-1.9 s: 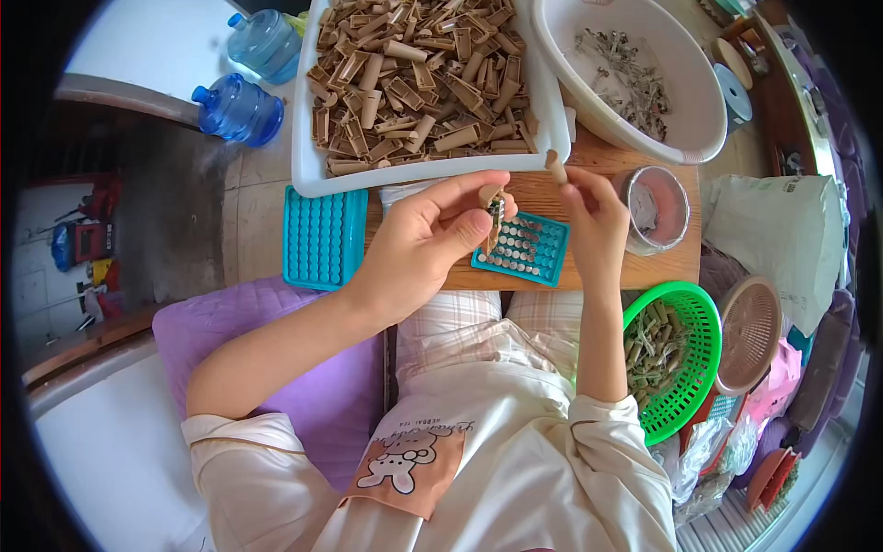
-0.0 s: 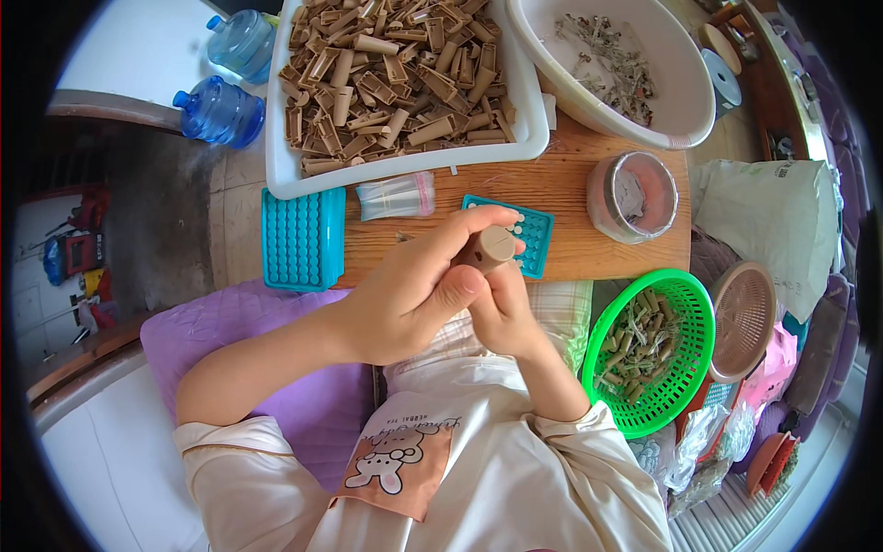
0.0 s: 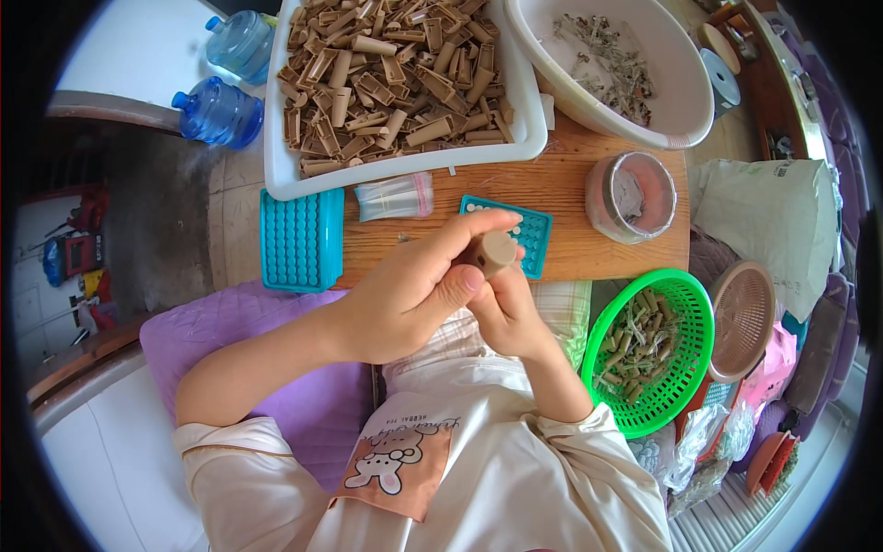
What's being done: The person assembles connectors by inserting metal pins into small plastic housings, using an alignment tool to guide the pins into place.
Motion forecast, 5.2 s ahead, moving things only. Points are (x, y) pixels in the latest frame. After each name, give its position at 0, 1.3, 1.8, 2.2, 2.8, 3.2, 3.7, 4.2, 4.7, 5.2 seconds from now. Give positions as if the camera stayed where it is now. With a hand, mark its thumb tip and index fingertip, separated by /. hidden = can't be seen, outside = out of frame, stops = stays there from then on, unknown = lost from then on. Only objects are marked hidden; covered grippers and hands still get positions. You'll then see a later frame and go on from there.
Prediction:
brown plastic housing half with metal parts: (490, 250) (477, 258) (475, 253) (469, 263) (465, 258) (544, 286) hidden hidden hidden hidden
brown plastic housing cover half: (506, 248) (487, 259) (485, 256) (477, 264) (474, 258) (555, 284) hidden hidden hidden hidden
small clear plastic tab: hidden (576, 223) (504, 235) (492, 243) (487, 240) hidden hidden hidden hidden hidden
brown plastic housing half: hidden hidden hidden hidden hidden hidden hidden hidden (391, 114) (407, 176)
wired metal spring component: hidden hidden hidden hidden hidden hidden hidden (641, 103) (673, 76) (651, 70)
left hand: (495, 278)/(509, 241) (483, 251)/(498, 220) (460, 218)/(503, 226) (464, 235)/(491, 254) (464, 231)/(484, 251) (482, 224)/(496, 227) (388, 107)/(383, 88) (375, 86)/(367, 82) (394, 134)/(406, 89) (425, 207)/(436, 159)
right hand: (450, 289)/(450, 278) (594, 218)/(594, 212) (514, 239)/(523, 233) (503, 245)/(509, 243) (495, 248)/(503, 236) (559, 298)/(562, 272) (687, 225)/(678, 206) (640, 98)/(646, 98) (681, 70)/(674, 58) (664, 71)/(659, 67)

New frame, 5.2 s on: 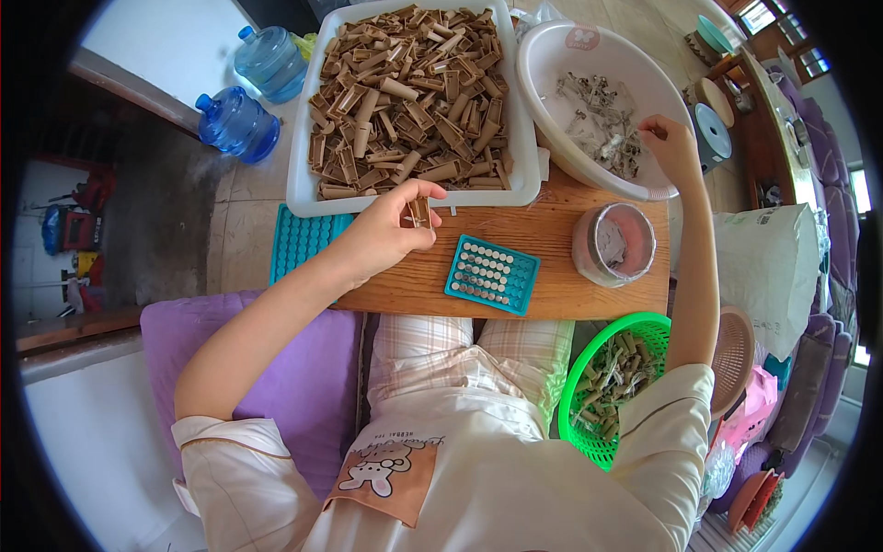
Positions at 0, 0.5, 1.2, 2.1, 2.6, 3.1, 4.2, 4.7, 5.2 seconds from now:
brown plastic housing half: (418, 211) (426, 218) (434, 226) (459, 269) (438, 259) (443, 275) (454, 239) (484, 275) (484, 270)
wired metal spring component: (639, 130) (669, 109) (653, 137) (488, 271) (498, 271) (505, 280) (522, 296) (503, 286) (501, 281)
left hand: (431, 240)/(444, 199) (443, 233)/(453, 212) (454, 243)/(463, 226) (475, 301)/(479, 263) (485, 293)/(480, 267) (482, 304)/(476, 280) (469, 251)/(487, 227) (487, 319)/(498, 249) (486, 304)/(503, 241)
right hand: (650, 131)/(647, 127) (677, 114)/(671, 107) (666, 124)/(654, 116) (490, 266)/(506, 257) (487, 299)/(512, 267) (505, 303)/(522, 277) (525, 304)/(531, 281) (492, 296)/(517, 276) (495, 295)/(514, 275)

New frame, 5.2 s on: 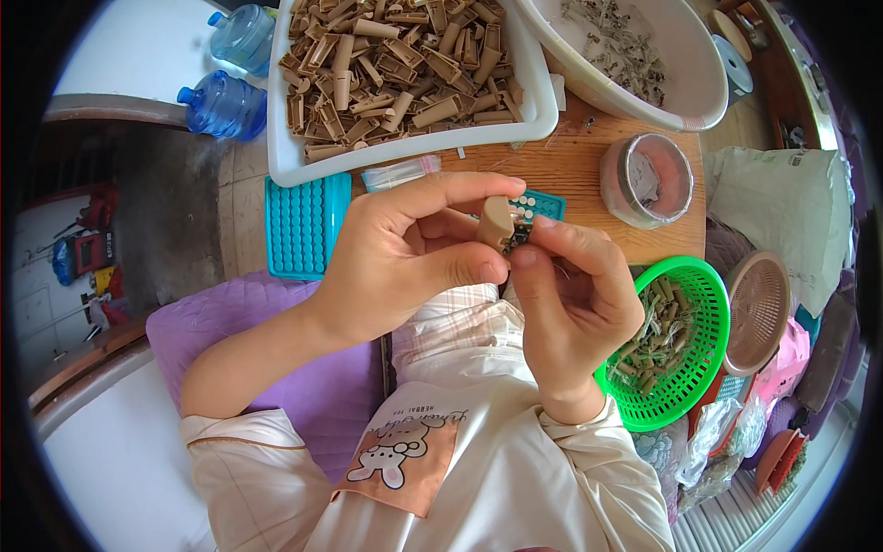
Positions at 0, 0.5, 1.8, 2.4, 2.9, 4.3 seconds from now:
brown plastic housing half: (495, 224) (500, 231) (466, 192) (471, 198) (481, 198) (474, 249)
wired metal spring component: (520, 236) (524, 240) (471, 192) (476, 197) (482, 201) (477, 240)
left hand: (501, 270)/(517, 182) (507, 281)/(520, 193) (468, 185)/(489, 146) (456, 184)/(493, 154) (479, 208)/(486, 167) (480, 243)/(496, 232)
right hand: (513, 253)/(536, 227) (516, 260)/(541, 240) (493, 243)/(518, 201) (484, 240)/(496, 174) (501, 228)/(490, 180) (537, 240)/(545, 217)

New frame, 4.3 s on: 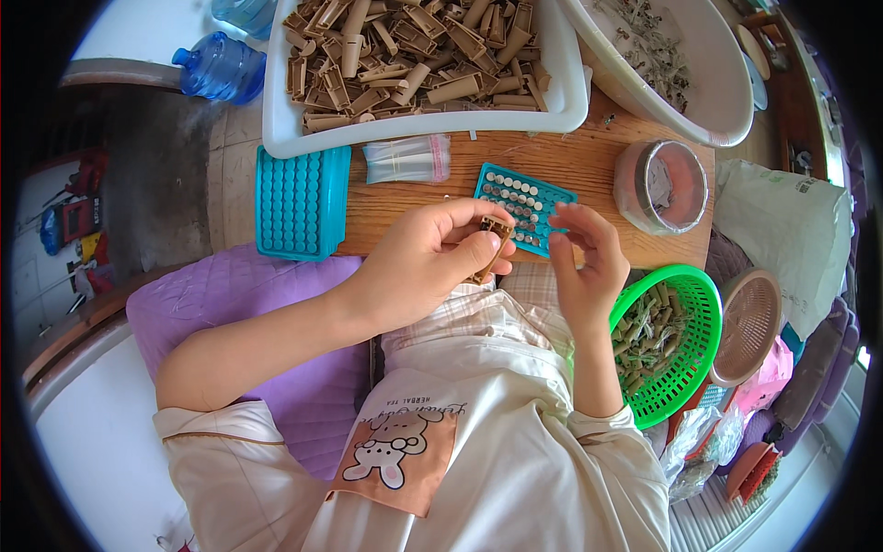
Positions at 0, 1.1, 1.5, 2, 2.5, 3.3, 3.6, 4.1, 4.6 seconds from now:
brown plastic housing half: (490, 244) (491, 258) (495, 260) (506, 253) (495, 241) (494, 240) (494, 222) (488, 178) (500, 179)
wired metal spring component: (494, 235) (493, 253) (499, 253) (507, 253) (497, 241) (498, 228) (498, 211) (492, 169) hidden
silver button cell battery: hidden hidden (536, 192) (519, 257) (501, 246) hidden hidden hidden hidden
brown plastic housing cover half: hidden hidden hidden hidden hidden (468, 38) (523, 30) (580, 136) (525, 187)
left hand: (498, 240)/(514, 227) (493, 262)/(506, 256) (499, 262)/(512, 254) (505, 268)/(518, 241) (495, 259)/(504, 238) (505, 244)/(519, 232) (499, 217)/(516, 198) (473, 160)/(498, 137) (505, 206)/(513, 148)
right hand: (552, 238)/(564, 216) (545, 242)/(551, 222) (547, 206)/(546, 191) (519, 259)/(535, 253) (515, 251)/(525, 239) (485, 48)/(476, 40) (531, 28)/(525, 14) (573, 156)/(576, 97) (510, 220)/(525, 177)

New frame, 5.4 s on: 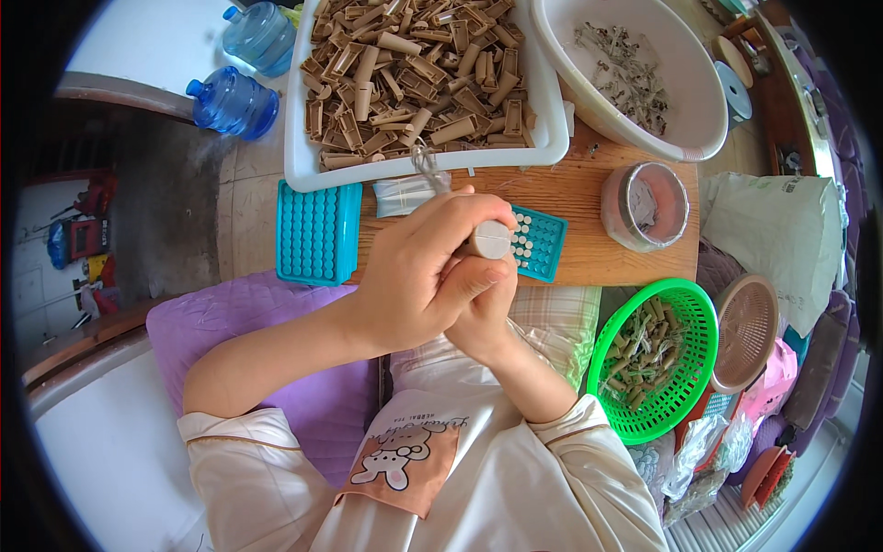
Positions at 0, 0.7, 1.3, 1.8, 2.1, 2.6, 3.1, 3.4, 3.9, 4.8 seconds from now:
brown plastic housing half: (484, 240) (464, 216) (463, 222) (481, 235) (484, 240) (481, 245) (491, 259) (497, 270) (482, 279) hidden
brown plastic housing cover half: (498, 240) (473, 212) (473, 224) (489, 237) (492, 243) (489, 248) (499, 262) (505, 272) (490, 282) hidden
small clear plastic tab: hidden hidden (648, 181) (527, 225) (515, 228) (505, 232) (527, 250) (525, 256) hidden hidden
left hand: (512, 283)/(503, 220) (462, 190)/(490, 206) (463, 200)/(487, 196) (477, 221)/(492, 201) (480, 216)/(500, 213) (480, 218)/(501, 228) (497, 236)/(518, 232) (508, 246)/(522, 242) (487, 261)/(504, 267) (595, 164)/(598, 150)
right hand: (423, 259)/(435, 228) (648, 207)/(643, 204) (653, 187)/(650, 177) (557, 230)/(549, 216) (535, 240)/(530, 212) (517, 230)/(520, 214) (546, 247)/(553, 237) (543, 268)/(545, 259) (516, 273)/(517, 268) (662, 364)/(670, 347)

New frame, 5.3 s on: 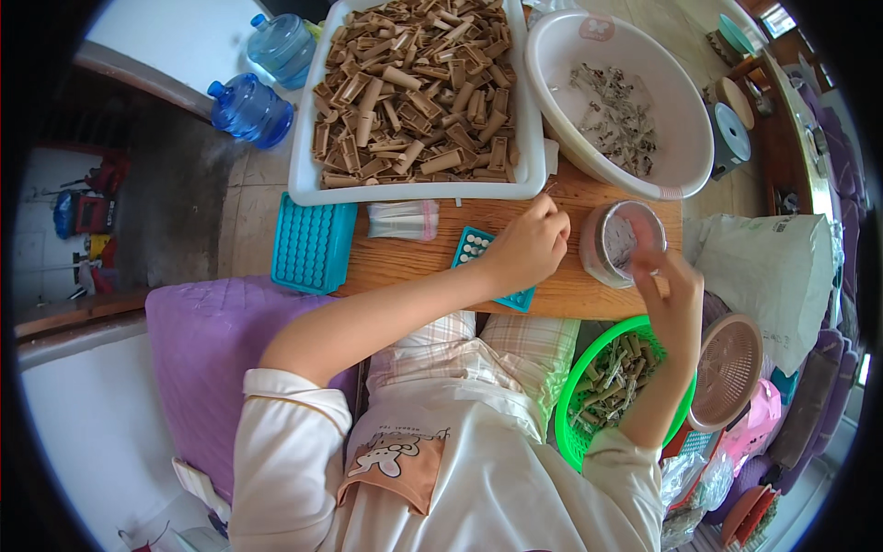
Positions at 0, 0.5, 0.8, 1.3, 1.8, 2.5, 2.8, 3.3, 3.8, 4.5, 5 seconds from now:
wired metal spring component: (555, 190) (381, 207) (377, 193) (377, 180) (402, 210) (395, 192) (401, 203) (424, 234) (429, 248) (442, 259) (441, 276)
brown plastic housing half: hidden hidden (418, 121) (405, 180) (416, 204) (408, 190) (415, 207) (436, 231) (442, 256) (456, 265) (452, 289)
silver button cell battery: hidden hidden hidden hidden hidden hidden hidden hidden (502, 249) (462, 270) hidden
left hand: (556, 231)/(560, 228) (393, 210)/(393, 179) (384, 191)/(390, 163) (382, 183)/(369, 151) (415, 204)/(438, 193) (393, 183)/(413, 167) (395, 186)/(433, 184) (433, 244)/(445, 224) (445, 246)/(458, 227) (453, 275)/(467, 258) (448, 288)/(465, 278)
right hand: (640, 270)/(640, 253) (420, 127)/(432, 114) (433, 132)/(438, 117) (401, 204)/(403, 187) (422, 212)/(414, 217) (426, 223)/(429, 214) (427, 235)/(430, 205) (433, 246)/(443, 221) (517, 258)/(511, 247) (469, 275)/(474, 266) (513, 278)/(517, 260)

